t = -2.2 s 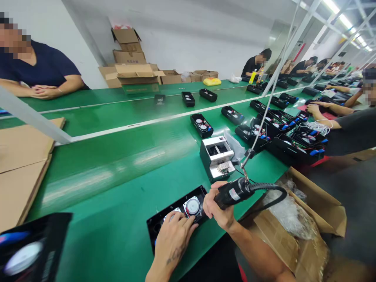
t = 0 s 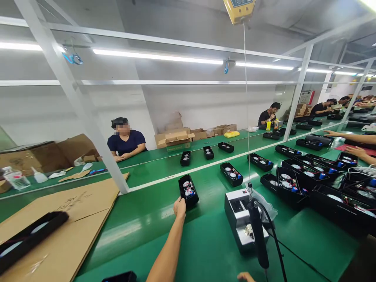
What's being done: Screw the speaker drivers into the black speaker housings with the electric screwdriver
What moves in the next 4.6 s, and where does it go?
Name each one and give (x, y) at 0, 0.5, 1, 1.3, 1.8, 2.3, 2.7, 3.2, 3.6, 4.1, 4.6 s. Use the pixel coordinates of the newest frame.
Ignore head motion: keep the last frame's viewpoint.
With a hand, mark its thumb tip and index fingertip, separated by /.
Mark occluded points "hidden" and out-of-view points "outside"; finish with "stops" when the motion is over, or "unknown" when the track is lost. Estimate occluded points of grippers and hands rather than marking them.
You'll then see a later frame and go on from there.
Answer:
left hand: (188, 194)/(185, 194) (176, 235)/(172, 224) outside outside outside outside outside outside outside outside outside

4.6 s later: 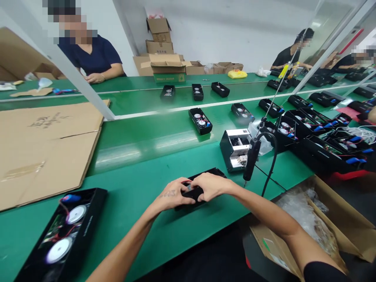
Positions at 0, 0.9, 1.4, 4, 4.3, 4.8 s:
black electric screwdriver: (251, 161) (251, 161) (253, 155) hidden (241, 182) (242, 179)
black speaker housing: (200, 189) (199, 188) (206, 191) (209, 189) stops
left hand: (194, 201)/(187, 200) (193, 200)/(188, 200) (196, 206)/(195, 207) (206, 206)/(205, 204) stops
right hand: (199, 201)/(193, 194) (194, 198)/(190, 192) (244, 160)/(252, 155) unknown

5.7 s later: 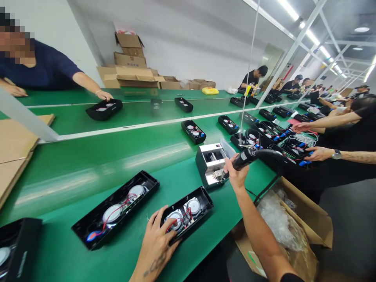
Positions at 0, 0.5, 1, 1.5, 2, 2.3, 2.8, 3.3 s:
black electric screwdriver: (241, 161) (248, 186) (229, 193) (225, 200) (220, 202) (216, 202) (213, 200) (233, 200)
black speaker housing: (185, 214) (186, 214) (185, 215) (185, 215) (186, 215) (185, 215) (184, 215) (182, 222)
left hand: (176, 233)/(177, 234) (180, 236)/(179, 236) (179, 236)/(178, 236) (177, 235)/(179, 236) (181, 236)/(178, 238) (182, 236)/(181, 235) (183, 241)/(180, 236) (165, 248)/(172, 248)
right hand: (226, 158)/(232, 160) (226, 187)/(232, 180) (207, 197)/(212, 190) (202, 203)/(210, 198) unknown

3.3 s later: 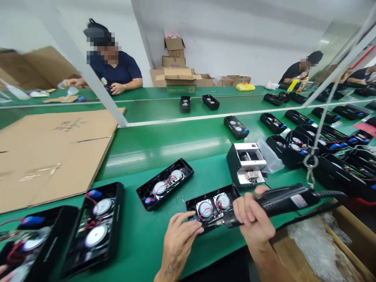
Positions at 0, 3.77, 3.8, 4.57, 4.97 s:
black electric screwdriver: (276, 203) (266, 172) stops
black speaker housing: (213, 209) hidden hidden (210, 135) (210, 135)
black speaker housing: (165, 184) (165, 184) (165, 184) (194, 210) (202, 218)
right hand: (249, 202)/(255, 196) (246, 200)/(243, 200) (246, 200)/(243, 200) (206, 220)/(200, 214) (211, 201)/(207, 204)

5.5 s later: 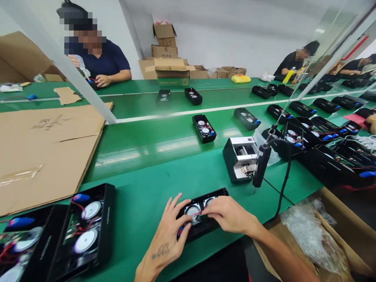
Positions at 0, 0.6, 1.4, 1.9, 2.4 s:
black speaker housing: (201, 214) (204, 212) (205, 202) (202, 201) (204, 210)
left hand: (184, 223)/(192, 221) (189, 231)/(194, 224) (195, 224)/(194, 219) (196, 217)/(187, 215) (191, 228)/(193, 226)
right hand: (208, 214)/(200, 216) (205, 230)/(200, 233) (202, 217)/(194, 213) (197, 215)/(191, 207) (234, 184)/(234, 174)

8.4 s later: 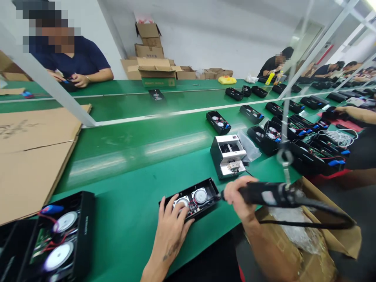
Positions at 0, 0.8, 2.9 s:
black electric screwdriver: (261, 194) (241, 165) (241, 165)
black speaker housing: (190, 202) (190, 201) (184, 129)
left hand: (188, 214)/(189, 210) (184, 214)/(182, 216) (136, 215)/(133, 203)
right hand: (235, 183)/(243, 178) (205, 208)/(201, 207) (204, 205)/(200, 201)

